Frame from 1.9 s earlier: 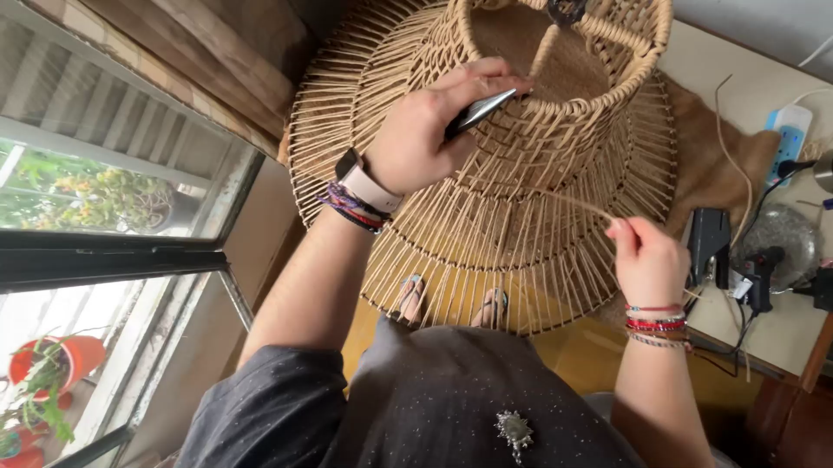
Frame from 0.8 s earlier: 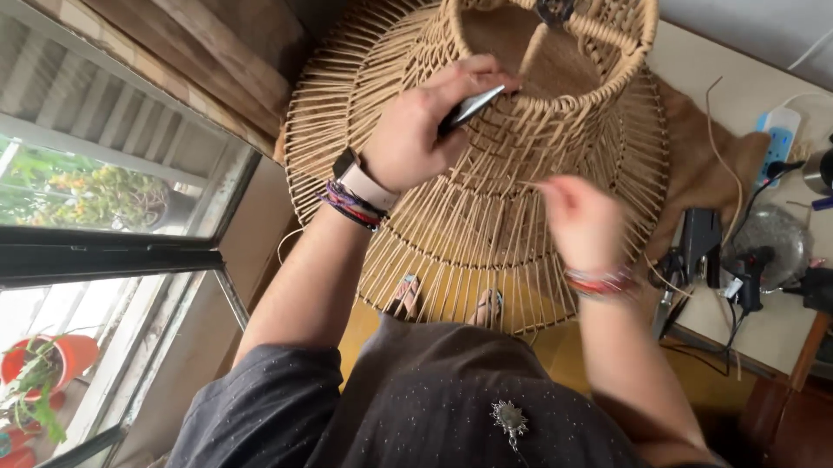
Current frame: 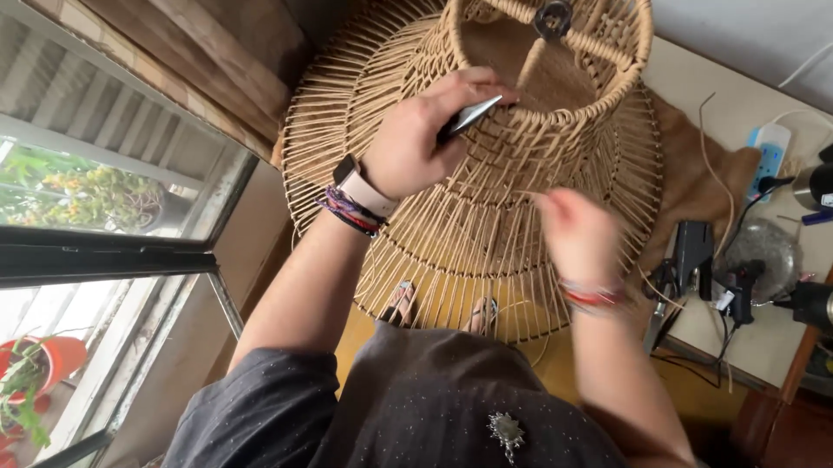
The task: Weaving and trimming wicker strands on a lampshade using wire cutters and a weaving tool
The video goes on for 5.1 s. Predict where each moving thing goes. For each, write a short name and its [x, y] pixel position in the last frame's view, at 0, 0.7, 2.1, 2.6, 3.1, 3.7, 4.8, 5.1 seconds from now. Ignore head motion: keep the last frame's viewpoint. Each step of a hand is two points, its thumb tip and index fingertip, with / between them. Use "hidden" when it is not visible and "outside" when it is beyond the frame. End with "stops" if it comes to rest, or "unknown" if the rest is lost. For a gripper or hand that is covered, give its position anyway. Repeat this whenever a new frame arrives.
yellow and black pliers: [457, 124] [452, 124] [454, 119] [450, 122] [454, 116] [395, 205] [415, 222] [432, 222]
long wicker strand: [523, 194] [537, 201] [555, 195] [577, 213] [546, 202] [507, 200] stops
left hand: [449, 136]/[504, 98] [438, 144]/[506, 95] [441, 137]/[502, 95] [438, 140]/[498, 99] [442, 139]/[500, 95] [416, 163]/[426, 161] [419, 176]/[422, 174] [441, 174]/[456, 173]
right hand: [537, 197]/[542, 198] [553, 216]/[554, 205] [593, 210]/[588, 206] [622, 229]/[615, 236] [566, 219]/[572, 216] [526, 197]/[531, 203] [535, 200]/[544, 215] [538, 195]/[544, 195]

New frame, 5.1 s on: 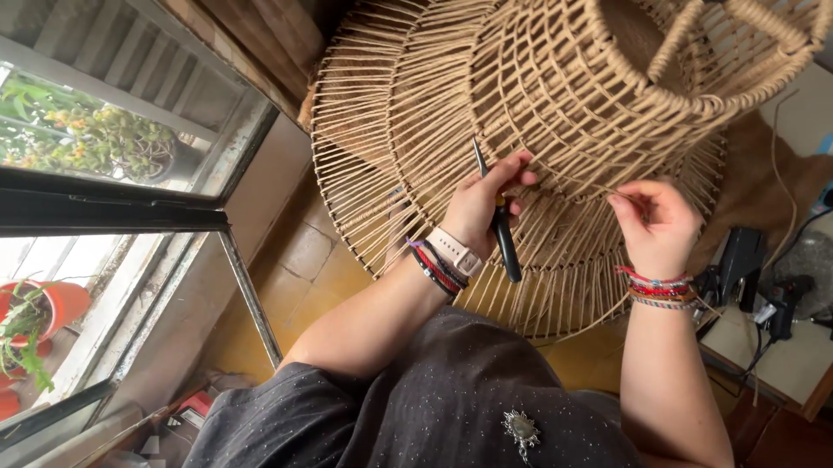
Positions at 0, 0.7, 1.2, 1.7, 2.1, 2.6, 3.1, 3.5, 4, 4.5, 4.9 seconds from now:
yellow and black pliers: [497, 212] [514, 206] [480, 185] [481, 192] [532, 226] [517, 223] [461, 148] [462, 157] [495, 163] [494, 196] [496, 194]
long wicker strand: [588, 192] [595, 197] [587, 183] [599, 187] [604, 177] stops
left hand: [517, 158]/[533, 159] [532, 154]/[527, 159] [491, 159]/[508, 116] [492, 161]/[509, 119] [538, 206]/[541, 147] [527, 198]/[542, 149] [466, 126]/[494, 70] [469, 135]/[483, 80] [490, 172]/[531, 118] [532, 175]/[574, 162] [526, 172]/[576, 163]
right hand: [614, 192]/[623, 192] [626, 187]/[613, 201] [613, 186]/[633, 216] [627, 184]/[646, 209] [624, 183]/[647, 207] [630, 182]/[646, 204] [626, 184]/[648, 211] [629, 182]/[643, 205] [616, 178]/[632, 204] [615, 179]/[632, 205] [623, 176]/[633, 203]

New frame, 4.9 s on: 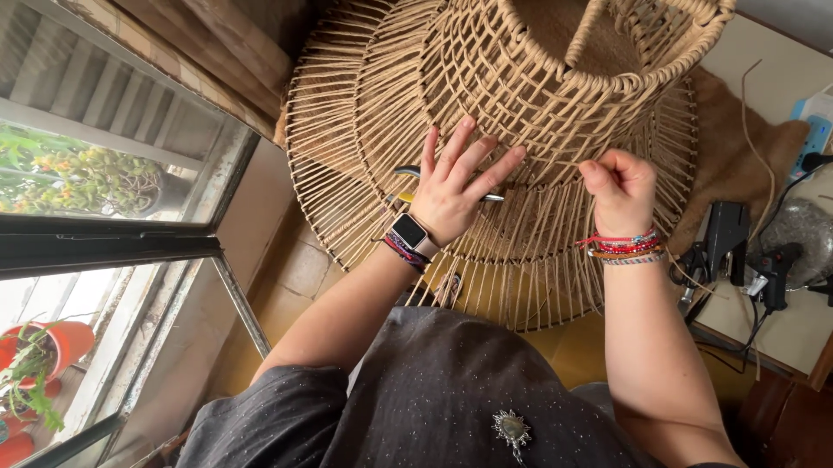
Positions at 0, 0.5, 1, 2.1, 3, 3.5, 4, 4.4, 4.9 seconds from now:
woven wicker lampshade: [517, 124] [517, 124] [517, 124] [503, 97] [511, 123] stops
yellow and black pliers: [450, 190] [446, 220] [444, 188] [405, 92] [470, 304] [457, 318] [424, 266] [434, 276] [347, 246]
long wicker strand: [562, 162] [604, 173] [604, 173] hidden [539, 278] [491, 300] [507, 280] [492, 296] [486, 226]
left hand: [477, 166]/[521, 152] [447, 236]/[455, 176] [439, 202]/[447, 137] [396, 110]/[428, 39] [456, 284]/[492, 299] [421, 311]/[469, 309] [404, 262]/[421, 264] [411, 277]/[435, 265] [324, 229]/[360, 198]
right hand: [580, 160]/[594, 185] [635, 140]/[677, 77] [749, 46]/[771, 13] outside [546, 299]/[553, 311] [507, 305]/[510, 309] [554, 311]/[555, 305] [532, 311]/[534, 304] [608, 292]/[612, 285]

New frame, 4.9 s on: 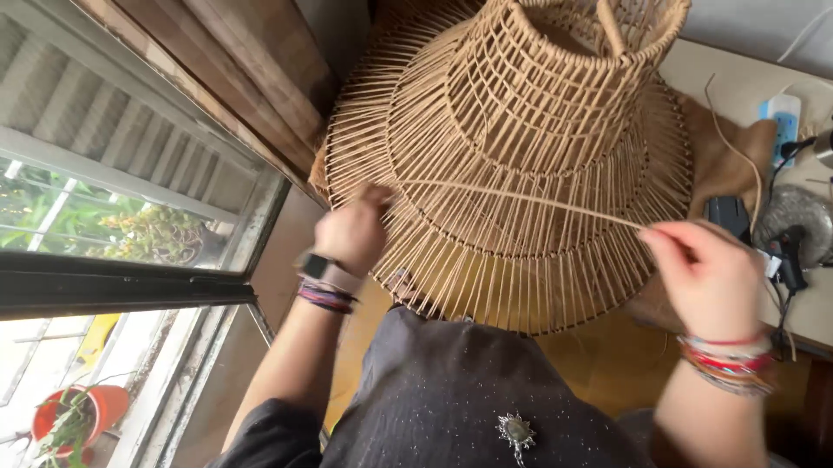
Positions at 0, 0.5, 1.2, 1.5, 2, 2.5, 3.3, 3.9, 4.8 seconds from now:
yellow and black pliers: [398, 240] [328, 228] [340, 226] [498, 250] [538, 275] [523, 289] [536, 306] [323, 233] [434, 219]
long wicker strand: [521, 198] [536, 206] [539, 204] [531, 246] [568, 278] [587, 324] [563, 308] [509, 213] [471, 217]
left hand: [380, 224]/[407, 198] [368, 214]/[374, 210] [382, 209]/[394, 199] [487, 239]/[505, 235] [544, 283]/[553, 266] [556, 306]/[557, 301] [552, 309]/[547, 293] [403, 223]/[403, 226] [434, 210]/[443, 202]
right hand: [633, 233]/[635, 229] [633, 235]/[637, 233] [622, 226]/[625, 226] [557, 250]/[556, 246] [579, 272]/[580, 279] [637, 366]/[643, 387] [596, 307]/[597, 309] [551, 230]/[558, 227] [489, 208]/[492, 207]

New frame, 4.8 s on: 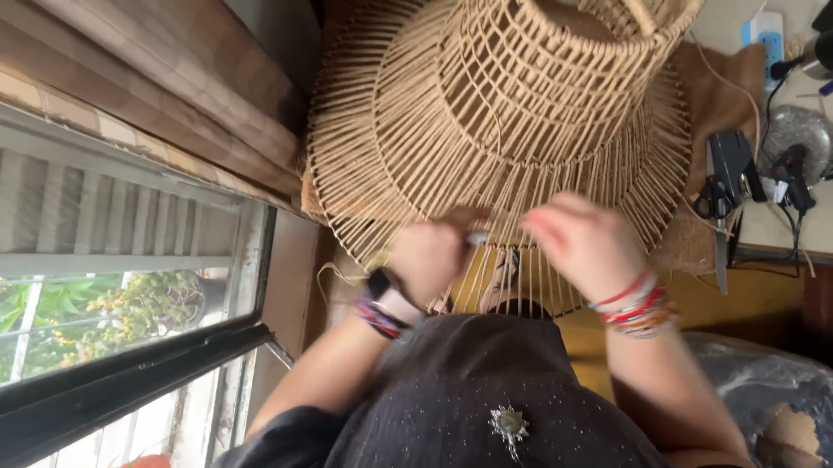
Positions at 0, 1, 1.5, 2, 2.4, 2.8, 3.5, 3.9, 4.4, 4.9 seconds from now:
yellow and black pliers: [471, 238] [544, 204] [528, 195] [546, 188] [600, 211] [572, 188] [603, 178] [630, 189] [599, 178] [692, 174]
long wicker strand: [505, 224] [486, 136] [480, 134] [489, 135] [555, 170] [514, 150] [540, 152] [576, 160] [506, 143] [608, 157]
left hand: [469, 229]/[476, 217] [469, 160]/[464, 157] [478, 151]/[465, 159] [482, 139]/[470, 133] [550, 169]/[546, 166] [515, 157]/[507, 160] [525, 157]/[505, 153] [578, 163]/[566, 165] [548, 155]/[538, 163] [626, 110]/[625, 65]
right hand: [533, 219]/[534, 215] [544, 246]/[518, 233] [535, 238]/[508, 220] [546, 220]/[556, 210] [604, 241]/[605, 217] [598, 223]/[567, 218] [625, 205]/[617, 179] [647, 214]/[624, 200] [629, 204]/[603, 209] [710, 192]/[702, 165]

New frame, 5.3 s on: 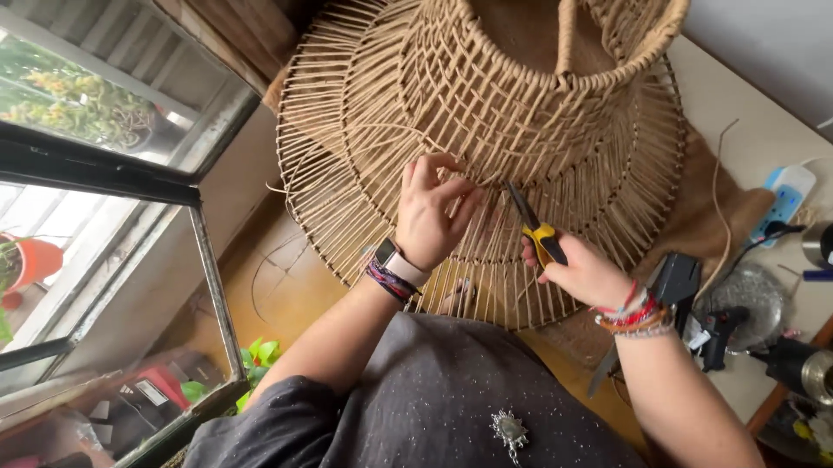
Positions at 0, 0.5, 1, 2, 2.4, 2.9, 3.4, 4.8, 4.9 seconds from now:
woven wicker lampshade: [501, 133] [501, 133] [501, 133] [501, 133] [501, 133] [501, 133] [501, 133] [482, 140] [476, 142]
yellow and black pliers: [539, 234] [549, 210] [562, 230] [592, 220] [629, 246] [584, 212] [589, 205] [438, 264] [430, 269]
long wicker strand: [436, 147] [487, 181] [518, 197] [537, 181] [579, 202] [519, 187] [542, 173] [459, 221] [459, 221]
left hand: [483, 192]/[470, 197] [483, 187]/[466, 182] [515, 195]/[508, 190] [574, 136]/[558, 54] [577, 217]/[583, 191] [534, 195]/[524, 203] [571, 150]/[566, 97] outside outside
right hand: [553, 270]/[528, 256] [561, 245]/[553, 218] [577, 258]/[557, 248] [613, 240]/[617, 215] [626, 273]/[627, 253] [602, 242]/[566, 226] [604, 232]/[605, 205] [430, 266]/[436, 255] [421, 274]/[422, 258]

